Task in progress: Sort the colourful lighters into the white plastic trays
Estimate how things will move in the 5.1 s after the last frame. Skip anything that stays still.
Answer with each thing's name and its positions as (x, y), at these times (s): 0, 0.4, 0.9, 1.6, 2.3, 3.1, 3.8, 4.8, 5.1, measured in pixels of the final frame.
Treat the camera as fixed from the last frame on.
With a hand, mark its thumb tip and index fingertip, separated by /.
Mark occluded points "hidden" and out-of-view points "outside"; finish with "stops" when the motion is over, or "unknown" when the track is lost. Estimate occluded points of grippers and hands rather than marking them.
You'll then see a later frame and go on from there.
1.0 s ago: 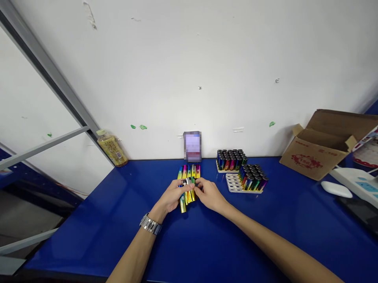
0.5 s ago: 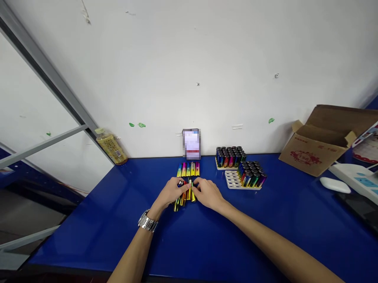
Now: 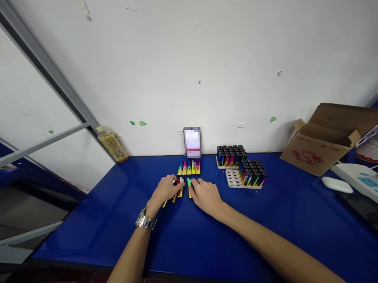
red-capped yellow lighter: (175, 192) (174, 190) (177, 194) (174, 195) (175, 195) (170, 193) (188, 185) stops
black-capped yellow lighter: (166, 201) (164, 203) (167, 203) (165, 204) (165, 204) (161, 203) (174, 199) (169, 197) (170, 197)
left hand: (183, 182)/(177, 184) (179, 186)/(174, 187) (183, 185)/(179, 189) (183, 185)/(178, 189) (183, 185)/(177, 190) (180, 181)/(174, 187) (190, 171)/(185, 179) (184, 168)/(180, 177) (183, 168)/(182, 176)
right hand: (191, 186)/(192, 186) (190, 186)/(192, 185) (191, 187)/(190, 183) (189, 188)/(190, 188) (187, 193)/(186, 190) (186, 194)/(183, 187) (187, 188)/(191, 196) (190, 196)/(187, 188) (189, 195)/(186, 186)

